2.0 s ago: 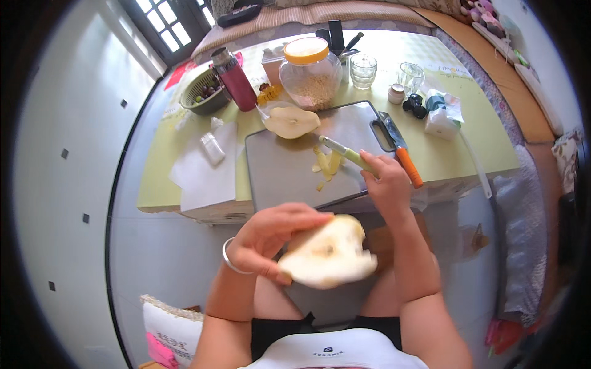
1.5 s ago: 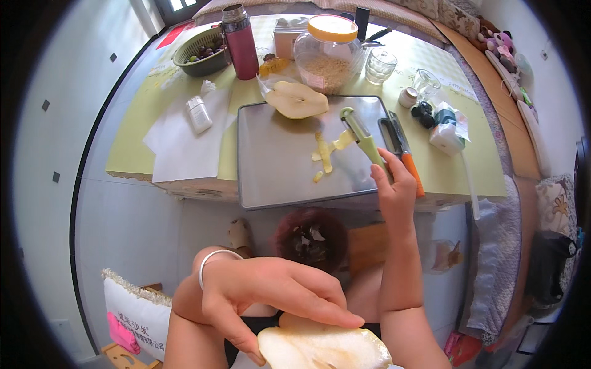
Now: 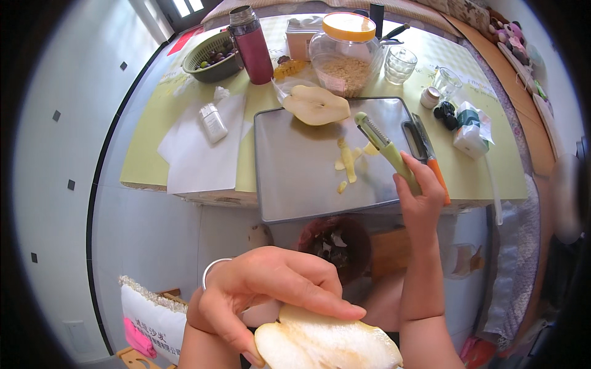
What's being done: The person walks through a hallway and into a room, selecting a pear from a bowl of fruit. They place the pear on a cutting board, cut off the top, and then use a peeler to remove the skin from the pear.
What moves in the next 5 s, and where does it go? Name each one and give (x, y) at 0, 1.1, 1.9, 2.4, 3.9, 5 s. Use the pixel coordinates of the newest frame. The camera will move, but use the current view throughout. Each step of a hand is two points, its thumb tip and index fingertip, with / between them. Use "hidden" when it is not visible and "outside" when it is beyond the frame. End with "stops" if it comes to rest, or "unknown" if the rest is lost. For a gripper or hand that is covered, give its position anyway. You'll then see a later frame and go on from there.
partly peeled pear half: (327, 344) (309, 161) (297, 154) (297, 158) (307, 155) (304, 162)
green vegetable peeler: (388, 150) (380, 152) (357, 154) (333, 170) (331, 172) (344, 151)
left hand: (255, 361)/(353, 308) (275, 172)/(309, 155) (278, 163)/(303, 153) (290, 169)/(302, 150) (277, 163)/(306, 141) (283, 166)/(317, 154)
right hand: (398, 176)/(404, 154) (395, 177)/(395, 160) (371, 188)/(368, 172) (348, 204)/(355, 175) (346, 206)/(351, 177) (357, 182)/(363, 157)

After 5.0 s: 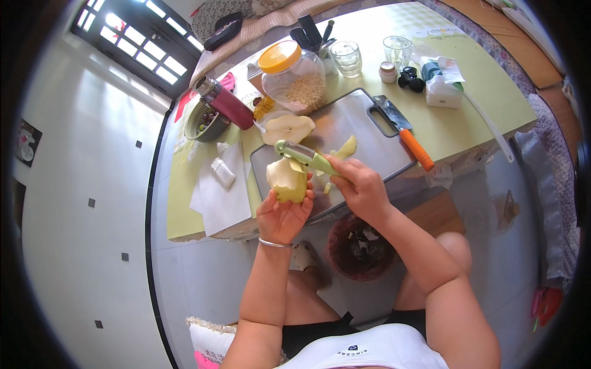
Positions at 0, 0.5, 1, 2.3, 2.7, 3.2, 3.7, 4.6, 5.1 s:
partly peeled pear half: (287, 180) (283, 183) (283, 186) (274, 180) (277, 179) (291, 175) (295, 169) (286, 179) (280, 186)
green vegetable peeler: (312, 160) (329, 151) (307, 166) (337, 158) (336, 147) (328, 151) (322, 161) (312, 166) (309, 172)
left hand: (269, 189)/(297, 170) (265, 205)/(296, 171) (269, 205)/(292, 169) (260, 203)/(285, 168) (261, 203)/(285, 168) (288, 205)/(280, 165) (293, 202)/(286, 166) (272, 185)/(287, 165) (266, 198)/(286, 168)
right hand: (335, 180)/(329, 158) (345, 168)/(344, 150) (329, 188)/(326, 164) (359, 168)/(349, 152) (353, 166)/(352, 145) (346, 172)/(340, 165) (340, 180)/(335, 172) (334, 188)/(331, 173) (332, 192)/(327, 174)

